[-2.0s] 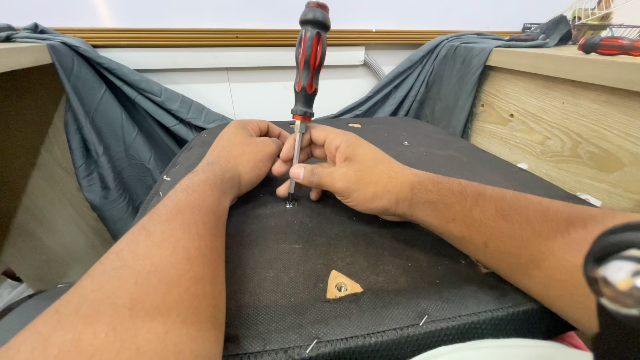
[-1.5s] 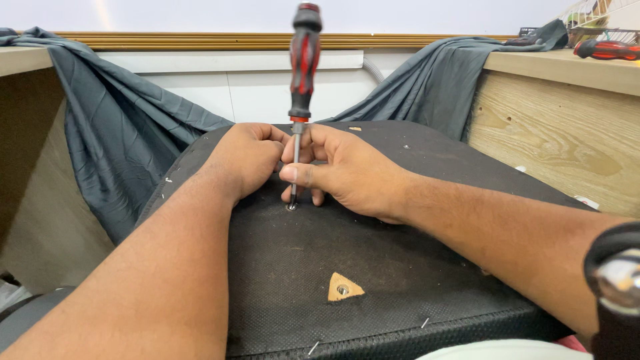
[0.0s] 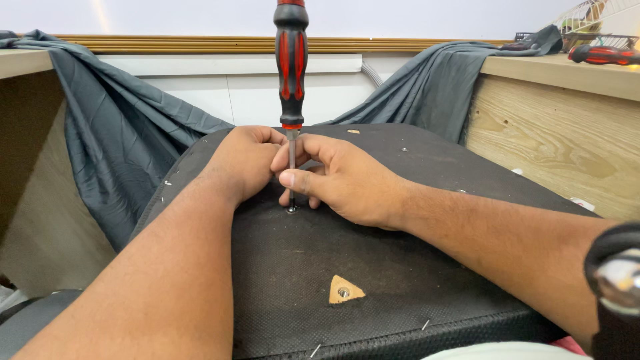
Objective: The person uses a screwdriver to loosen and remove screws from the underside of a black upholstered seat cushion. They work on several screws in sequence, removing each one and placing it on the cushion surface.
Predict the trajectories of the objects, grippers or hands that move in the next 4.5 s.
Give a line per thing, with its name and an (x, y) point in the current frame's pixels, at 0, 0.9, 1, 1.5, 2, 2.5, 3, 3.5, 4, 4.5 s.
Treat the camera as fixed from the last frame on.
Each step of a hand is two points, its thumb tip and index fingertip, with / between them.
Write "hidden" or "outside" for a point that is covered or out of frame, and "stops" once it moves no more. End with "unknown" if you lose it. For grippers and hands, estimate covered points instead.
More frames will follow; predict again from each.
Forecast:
red and black screwdriver: (291, 102) (282, 103) (281, 104) (288, 105) (294, 106) (286, 106) (309, 110) (313, 100) (350, 113) (401, 114)
left hand: (292, 154)/(289, 155) (284, 153)/(288, 152) (282, 153)/(287, 154) (282, 153)/(286, 154) (278, 155)/(286, 156) (277, 151)/(284, 155) (276, 155)/(287, 156) (281, 161)/(292, 158) (349, 187)/(336, 168) (400, 216)/(370, 192)
right hand: (288, 176)/(280, 173) (286, 181)/(278, 176) (284, 189)/(283, 180) (285, 177)/(277, 174) (286, 178)/(278, 173) (286, 183)/(287, 176) (283, 178)/(280, 173) (294, 170)/(296, 161) (353, 172)/(347, 165) (383, 151)/(370, 152)

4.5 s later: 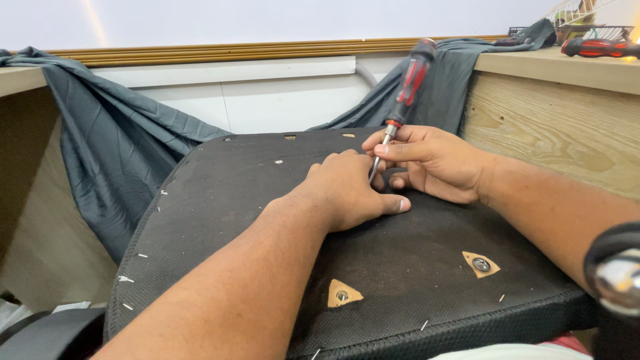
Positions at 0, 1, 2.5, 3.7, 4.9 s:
red and black screwdriver: (399, 111) (382, 111) (312, 108) (305, 115) (300, 114)
left hand: (402, 210)/(371, 188) (405, 209)/(387, 200) (288, 207)/(277, 202) (300, 206)/(287, 206) (307, 206)/(287, 202)
right hand: (383, 147)/(370, 149) (387, 115)/(378, 148) (293, 128)/(294, 139) (291, 143)/(289, 152) (284, 162)/(283, 189)

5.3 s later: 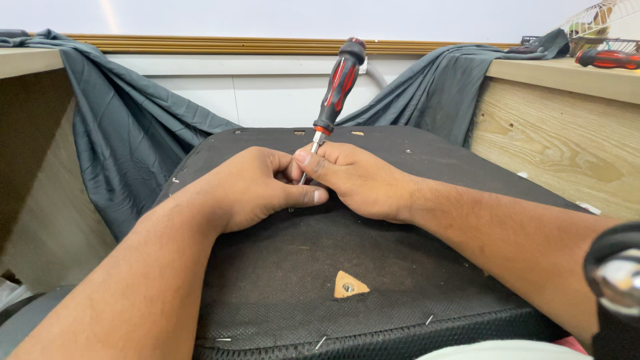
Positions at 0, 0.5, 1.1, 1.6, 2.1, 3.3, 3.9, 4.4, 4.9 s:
red and black screwdriver: (328, 114) (331, 105) (324, 107) (326, 109) (334, 114) (338, 113) (350, 100) (348, 102) (387, 100)
left hand: (319, 202)/(293, 202) (312, 205)/(284, 207) (313, 192)/(305, 192) (307, 200)/(310, 193) (311, 203)/(306, 198) (311, 213)/(289, 209) (314, 198)/(286, 194) (296, 194)/(284, 200) (353, 143)/(330, 176)
right hand: (301, 154)/(298, 185) (306, 146)/(302, 174) (296, 151)/(298, 182) (300, 157)/(293, 174) (301, 154)/(298, 183) (298, 152)/(311, 188) (317, 132)/(320, 165) (313, 138)/(319, 168) (353, 130)/(354, 155)

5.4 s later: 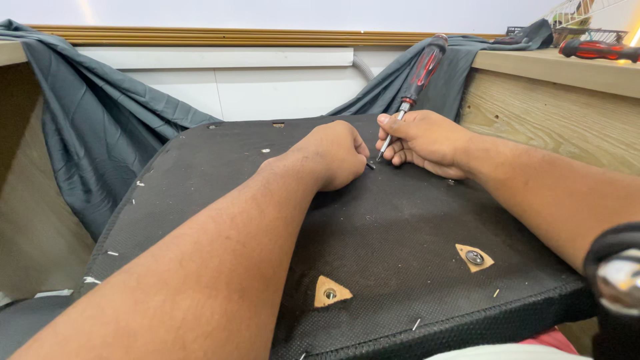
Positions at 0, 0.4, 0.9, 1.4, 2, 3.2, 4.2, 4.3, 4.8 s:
red and black screwdriver: (411, 93) (416, 81) (429, 84) (418, 64) (359, 72) (337, 129) (351, 86) (337, 130) (393, 89)
black screw: (371, 165) (372, 154) (374, 140) (373, 142) (319, 136) (321, 139) (321, 137) (319, 138) (303, 116)
left hand: (355, 160)/(362, 162) (365, 150)/(361, 143) (373, 157)/(370, 156) (381, 155)/(365, 154) (331, 148)/(308, 148) (330, 152)/(307, 146) (328, 153)/(307, 147) (328, 153)/(306, 147) (317, 124)/(312, 138)
right hand: (382, 117)/(382, 139) (382, 108)/(382, 134) (398, 99)/(388, 125) (389, 91)/(387, 120) (380, 86)/(381, 123) (356, 132)/(385, 165) (371, 101)/(382, 144) (359, 134)/(382, 167) (409, 100)/(410, 128)

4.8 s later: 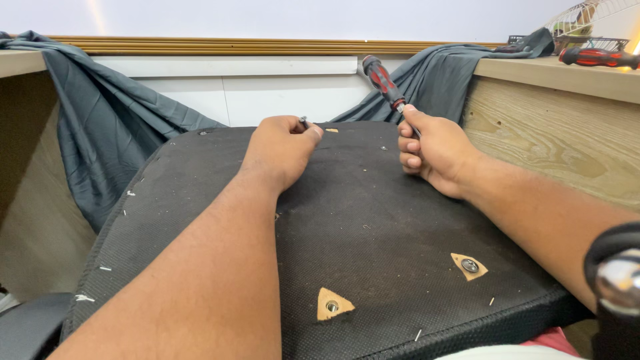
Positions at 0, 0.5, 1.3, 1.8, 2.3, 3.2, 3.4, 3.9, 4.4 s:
red and black screwdriver: (393, 96) (412, 102) (427, 108) (474, 103) (476, 100) (471, 101) (470, 100) (452, 104) (446, 108)
left hand: (318, 131)/(313, 145) (393, 179)/(389, 174) (442, 189)/(428, 177) (438, 190)/(444, 185) (446, 189)/(444, 184) (456, 192)/(444, 186) (455, 192)/(446, 184) (446, 189)/(437, 183) (442, 185)/(432, 177)
right hand: (408, 107)/(410, 134) (411, 106)/(398, 122) (425, 121)/(413, 106) (510, 51)/(467, 87) (517, 52)/(474, 87) (525, 50)/(460, 87) (522, 51)/(459, 89) (489, 55)/(444, 95) (487, 59)/(437, 97)

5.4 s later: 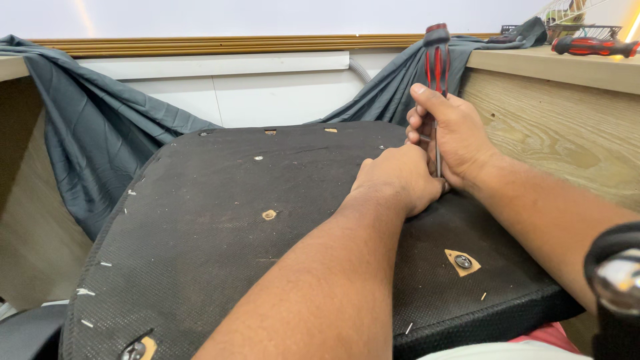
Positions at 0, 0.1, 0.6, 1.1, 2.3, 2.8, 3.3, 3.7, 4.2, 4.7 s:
red and black screwdriver: (437, 98) (434, 98) (429, 98) (438, 99) (487, 87) (487, 91) (487, 92) (485, 91) (496, 91) (488, 97)
left hand: (442, 185)/(424, 176) (440, 185)/(425, 178) (440, 187)/(431, 172) (448, 192)/(432, 182) (439, 178)/(441, 180) (457, 188)/(440, 183) (462, 193)/(430, 180) (451, 186)/(447, 183) (452, 175)/(434, 185) (402, 156)/(386, 167)
right hand: (418, 88)/(424, 109) (413, 92)/(419, 111) (404, 99)/(413, 115) (410, 96)/(417, 109) (465, 70)/(468, 100) (461, 81)/(469, 104) (460, 82)/(468, 106) (458, 80)/(467, 104) (470, 77)/(474, 104) (464, 84)/(468, 108)

